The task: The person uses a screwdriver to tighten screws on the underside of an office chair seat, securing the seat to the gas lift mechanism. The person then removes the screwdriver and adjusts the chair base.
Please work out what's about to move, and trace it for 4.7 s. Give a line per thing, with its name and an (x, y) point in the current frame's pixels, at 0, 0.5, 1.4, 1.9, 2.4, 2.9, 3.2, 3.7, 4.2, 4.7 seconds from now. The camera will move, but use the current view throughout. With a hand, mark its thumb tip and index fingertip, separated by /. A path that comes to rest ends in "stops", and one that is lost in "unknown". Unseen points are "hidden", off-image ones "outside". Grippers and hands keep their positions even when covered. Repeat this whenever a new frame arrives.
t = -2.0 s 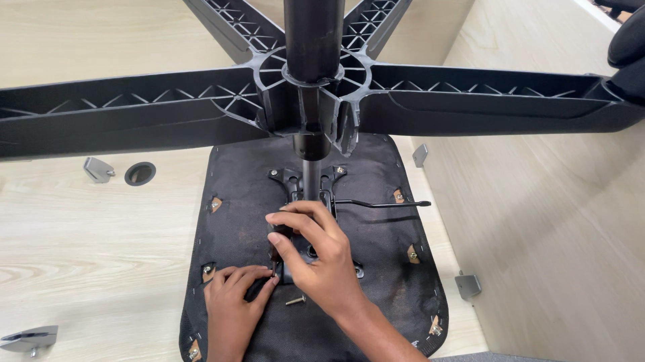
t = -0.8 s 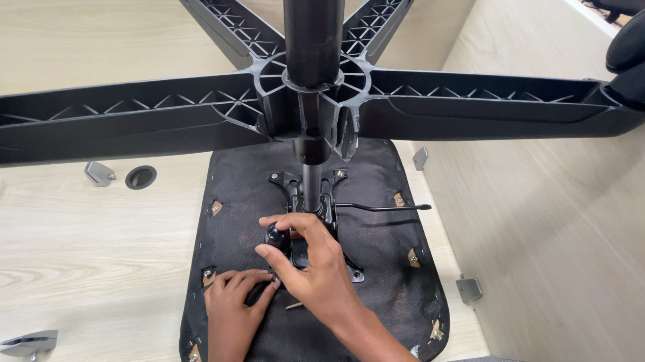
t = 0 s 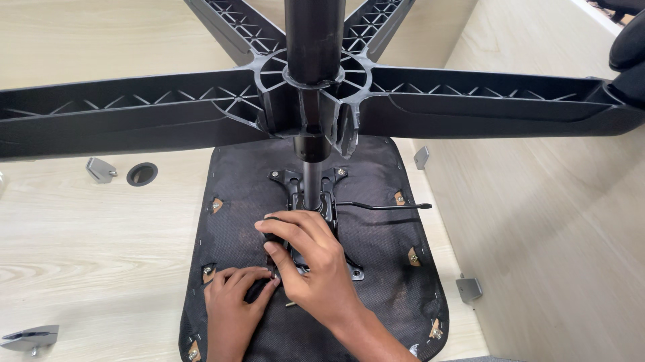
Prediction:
left hand: (275, 285)/(266, 276) (275, 284)/(266, 275) (274, 285)/(261, 273) (276, 284)/(266, 276) (275, 284)/(266, 277) (275, 284)/(266, 276) (276, 284)/(266, 277) (273, 286)/(260, 274) (274, 286)/(264, 277) (255, 290)/(259, 271)
right hand: (266, 244)/(262, 225) (264, 250)/(271, 227) (256, 263)/(263, 231) (264, 248)/(266, 228) (267, 241)/(255, 222) (259, 253)/(260, 219) (276, 238)/(271, 214) (254, 261)/(259, 232) (256, 255)/(257, 229) (254, 255)/(267, 224)

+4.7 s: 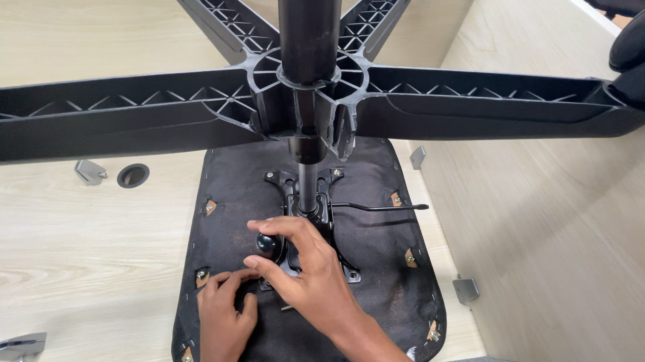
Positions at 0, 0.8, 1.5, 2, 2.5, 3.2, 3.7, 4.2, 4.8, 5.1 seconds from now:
right hand: (249, 261)/(262, 229) (252, 260)/(258, 237) (270, 249)/(266, 224) (255, 254)/(255, 227) (252, 252)/(271, 233) (244, 270)/(251, 240) (246, 258)/(259, 238) (258, 254)/(251, 224) (252, 258)/(251, 235) (250, 253)/(248, 225)

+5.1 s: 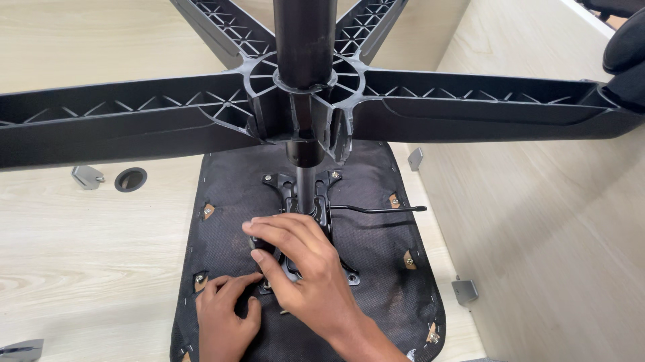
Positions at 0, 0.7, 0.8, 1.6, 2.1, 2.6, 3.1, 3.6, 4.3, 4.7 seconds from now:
right hand: (250, 255)/(247, 227) (247, 264)/(251, 235) (249, 256)/(251, 234) (256, 249)/(253, 226) (255, 252)/(247, 230) (252, 261)/(254, 237) (253, 261)/(253, 232) (251, 260)/(262, 227) (250, 260)/(246, 231) (251, 261)/(249, 236)

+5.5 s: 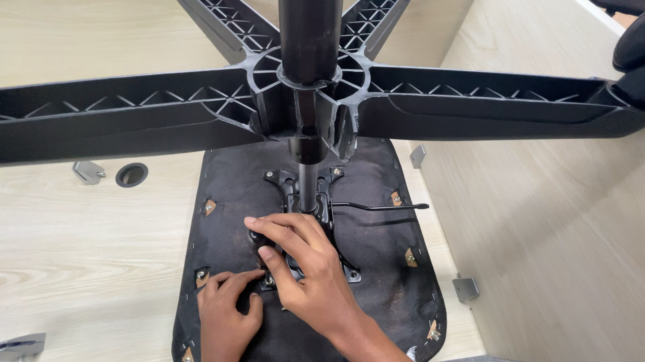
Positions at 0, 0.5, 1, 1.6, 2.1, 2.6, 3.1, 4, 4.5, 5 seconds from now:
black-handled screwdriver: (261, 246) (266, 246) (264, 249) (272, 251) (263, 248) (268, 248) (268, 252) (274, 250) (267, 246) (266, 246)
right hand: (257, 250)/(248, 220) (263, 251)/(260, 230) (250, 259)/(254, 229) (252, 266)/(266, 243) (256, 255)/(256, 228) (260, 251)/(257, 228) (252, 262)/(265, 234) (254, 259)/(272, 234) (267, 254)/(262, 230) (264, 249)/(258, 220)

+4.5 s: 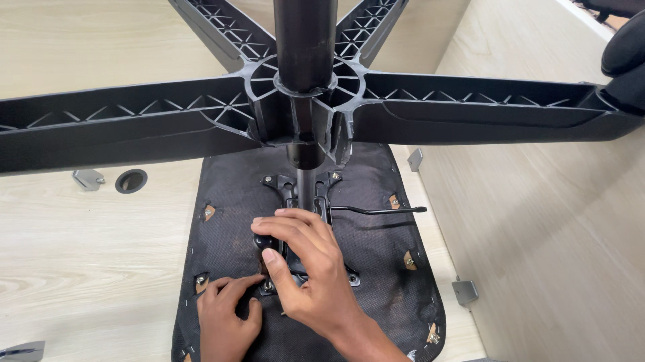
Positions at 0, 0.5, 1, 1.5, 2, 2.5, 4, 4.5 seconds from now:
left hand: (256, 300)/(260, 277) (256, 299)/(259, 277) (257, 298)/(256, 276) (257, 297)/(261, 276) (255, 287)/(261, 276) (253, 256)/(246, 232) (254, 247)/(247, 220) (254, 247)/(246, 221)
right hand: (265, 257)/(261, 233) (263, 251)/(257, 223) (250, 267)/(252, 236) (252, 252)/(260, 232) (262, 251)/(261, 220) (257, 258)/(256, 225) (263, 255)/(260, 217) (263, 255)/(258, 224)

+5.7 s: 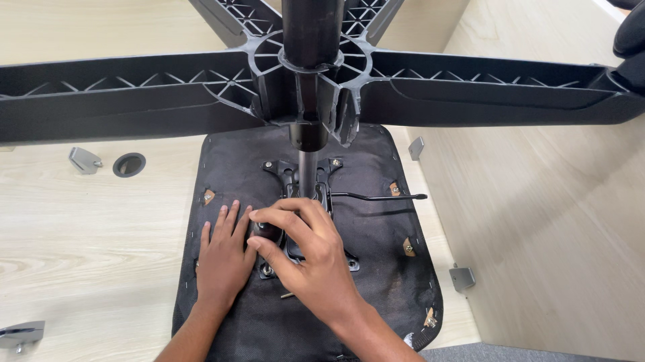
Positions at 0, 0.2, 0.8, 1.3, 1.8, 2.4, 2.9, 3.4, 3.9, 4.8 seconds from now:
black-handled screwdriver: (265, 233) (266, 238) (275, 240) (323, 226) (331, 237) (332, 214) (389, 178) (361, 179) (369, 189) (366, 181)
silver screw: (266, 269) (266, 271) (266, 276) (277, 286) (283, 284) stops
left hand: (255, 235)/(247, 207) (256, 235)/(246, 209) (267, 286)/(261, 271) (281, 291)/(277, 286) (274, 274)/(265, 274) (279, 241)/(276, 231) (300, 238)/(277, 203) stops
right hand: (255, 242)/(257, 215) (260, 244)/(255, 215) (273, 236)/(271, 208) (335, 207)/(348, 181) (362, 206)/(368, 198) (353, 195)/(347, 196) (395, 169)/(407, 165) (344, 174)/(355, 169) (359, 182)/(367, 183) (356, 178)/(363, 177)

